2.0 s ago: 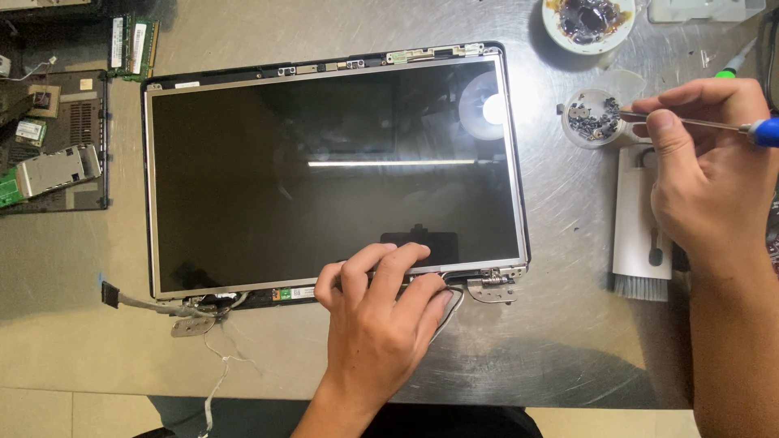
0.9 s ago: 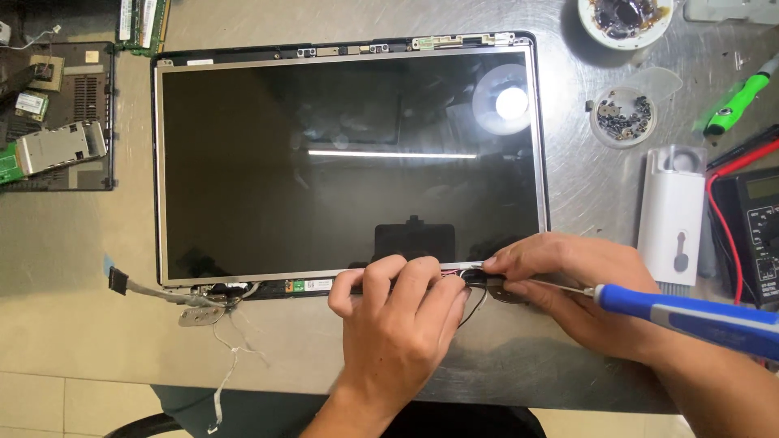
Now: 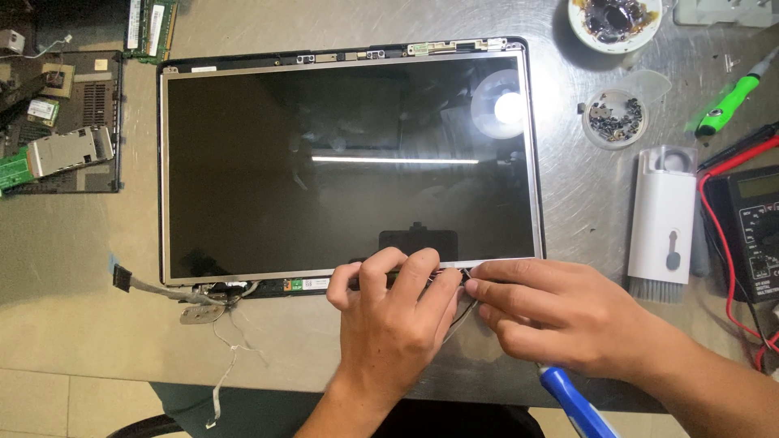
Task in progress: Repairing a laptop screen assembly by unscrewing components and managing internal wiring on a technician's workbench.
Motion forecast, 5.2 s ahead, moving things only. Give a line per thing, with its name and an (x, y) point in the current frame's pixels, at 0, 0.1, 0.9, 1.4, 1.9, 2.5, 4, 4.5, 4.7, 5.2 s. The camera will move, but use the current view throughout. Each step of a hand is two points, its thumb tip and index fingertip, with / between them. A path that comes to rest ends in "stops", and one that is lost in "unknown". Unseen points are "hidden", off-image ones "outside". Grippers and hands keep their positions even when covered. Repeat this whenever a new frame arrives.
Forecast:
blue and grey screwdriver: (565, 392) (565, 396) (557, 366) (606, 314) (602, 345) (545, 386) (584, 380) (595, 373) (608, 373) (657, 358)
left hand: (452, 277)/(449, 275) (445, 271)/(446, 283) (435, 271)/(447, 291) (421, 272)/(446, 288) (434, 273)/(442, 292) (448, 271)/(445, 287) (453, 281)/(451, 286) (449, 277)/(457, 286) (459, 283)/(464, 286) (497, 287)/(500, 281)
right hand: (483, 316)/(512, 324) (480, 314)/(514, 327) (492, 309)/(485, 299) (509, 290)/(504, 283) (501, 300)/(487, 294) (476, 306)/(468, 289) (507, 310)/(524, 287) (518, 299)/(537, 289) (520, 296)/(521, 281) (550, 287)/(534, 266)

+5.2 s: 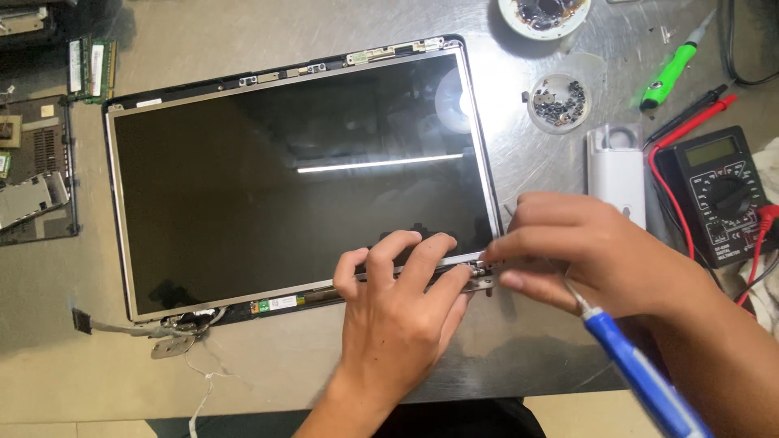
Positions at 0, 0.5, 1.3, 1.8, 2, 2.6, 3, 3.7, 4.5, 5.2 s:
blue and grey screwdriver: (610, 337) (692, 270) (682, 91) (714, 70) (728, 67) outside (768, 36) (726, 43) outside (722, 101)
left hand: (459, 284)/(460, 278) (463, 280)/(477, 272) (463, 279)/(470, 283) (469, 277)/(466, 286) (468, 282)/(470, 277) (464, 283)/(479, 267) (471, 284)/(477, 267) (476, 285)/(481, 267) (524, 174)/(526, 152) (508, 177)/(500, 176)
right hand: (504, 279)/(489, 259) (566, 216)/(553, 203) (623, 130)/(627, 119) (695, 85)/(659, 82) (656, 93)/(678, 62) (728, 5)/outside (681, 39)/(710, 33) (650, 44)/(663, 47) (732, 31)/(755, 34) (639, 118)/(658, 108)

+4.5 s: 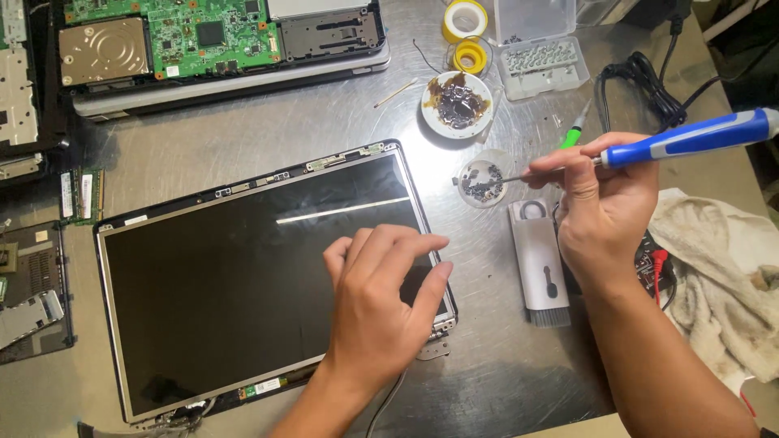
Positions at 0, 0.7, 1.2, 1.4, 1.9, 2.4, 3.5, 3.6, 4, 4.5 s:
blue and grey screwdriver: (633, 153) (570, 208) (551, 278) (526, 308) (505, 291) (490, 256) (482, 302) (474, 305) (484, 313) (474, 295)
left hand: (446, 266)/(445, 249) (440, 261)/(433, 262) (431, 285)/(423, 288) (422, 307)/(411, 310) (390, 358)/(384, 337) (399, 379)/(396, 357) (425, 351)/(425, 349) (425, 351)/(425, 348) (419, 346)/(426, 342) (416, 341)/(421, 350)
right hand: (574, 150)/(592, 149) (519, 221)/(534, 209) (489, 292)/(494, 281) (473, 319)/(470, 305) (457, 304)/(454, 295) (457, 280)/(456, 285) (453, 323)/(452, 322) (453, 332)/(447, 327) (454, 338)/(449, 329) (455, 329)/(446, 326)

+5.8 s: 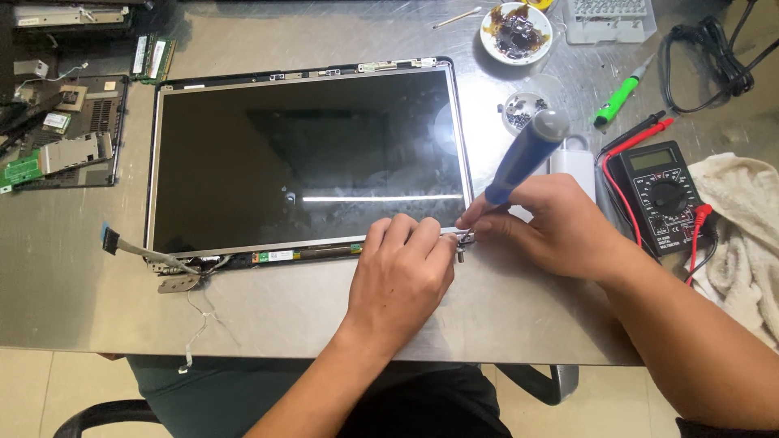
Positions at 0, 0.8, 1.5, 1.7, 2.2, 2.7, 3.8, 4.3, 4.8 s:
blue and grey screwdriver: (504, 184) (513, 184) (515, 176) (512, 181) (494, 177) (540, 161) (566, 172) (552, 180) (574, 157)
left hand: (447, 241)/(440, 247) (449, 242)/(442, 244) (444, 242)/(447, 241) (441, 241)/(442, 242) (448, 236)/(451, 233) (441, 237)/(443, 240) (445, 263)/(444, 231) (452, 240)/(443, 228) (433, 249)/(441, 233)
right hand: (471, 220)/(465, 216) (475, 218)/(473, 211) (474, 219)/(466, 204) (471, 220)/(474, 209) (460, 225)/(467, 211) (482, 216)/(476, 205) (496, 212)/(495, 207) (493, 218)/(486, 212) (502, 198)/(502, 190)

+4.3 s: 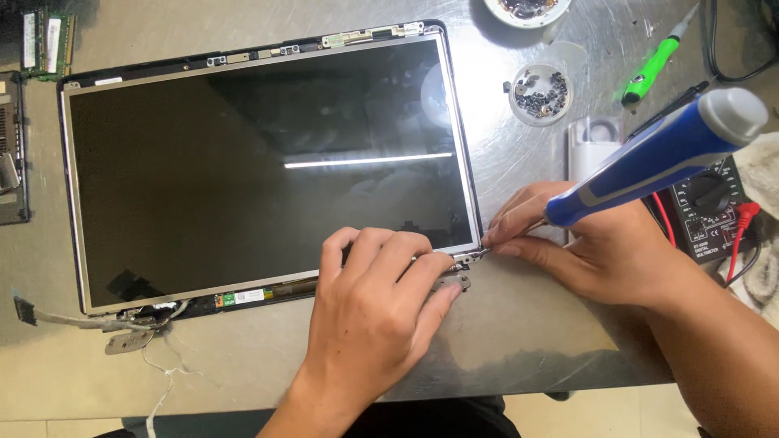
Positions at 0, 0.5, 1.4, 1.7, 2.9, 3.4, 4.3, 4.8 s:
blue and grey screwdriver: (578, 203) (612, 181) (646, 216) (649, 213) (650, 194) (659, 217) (603, 229) (560, 236)
left hand: (453, 279)/(441, 267) (429, 281)/(439, 268) (470, 267)/(463, 256) (450, 258)/(452, 251) (466, 273)/(458, 261) (464, 273)/(450, 275) (476, 257)/(453, 270) (469, 295)/(455, 265)
right hand: (502, 249)/(493, 241) (515, 229)/(515, 221) (522, 256)/(520, 245) (523, 251)/(522, 240) (522, 246)/(525, 237) (525, 257)/(525, 249) (500, 263)/(500, 252) (493, 263)/(486, 253)

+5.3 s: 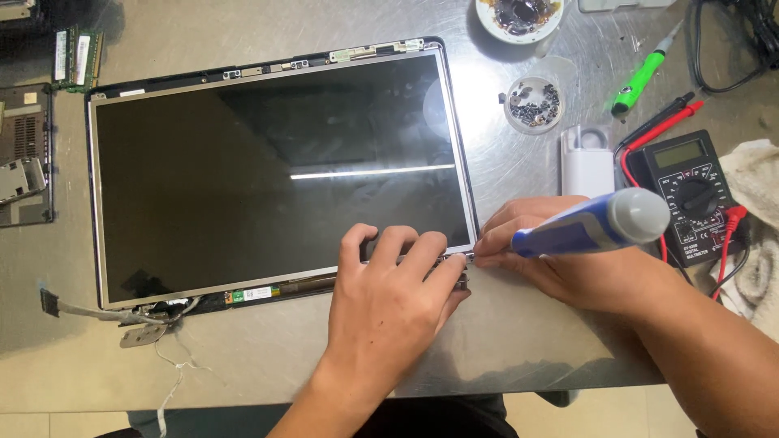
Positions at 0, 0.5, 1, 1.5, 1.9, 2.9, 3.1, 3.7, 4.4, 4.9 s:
blue and grey screwdriver: (537, 240) (530, 206) (534, 219) (531, 209) (490, 215) (578, 194) (566, 208) (555, 213) (568, 255) (560, 270)
left hand: (452, 281)/(446, 270) (459, 279)/(453, 263) (459, 276)/(451, 267) (461, 284)/(455, 265) (446, 276)/(437, 281) (423, 263)/(442, 275) (420, 266)/(443, 277) (420, 267)/(440, 283) (418, 268)/(442, 281) (430, 266)/(448, 275)
right hand: (487, 261)/(478, 256) (489, 247)/(480, 249) (491, 256)/(479, 251) (469, 251)/(490, 250) (478, 256)/(479, 249) (523, 210)/(777, 126) (523, 221)/(729, 142) (514, 228)/(708, 152) (575, 258)/(694, 208) (592, 232)/(667, 242)

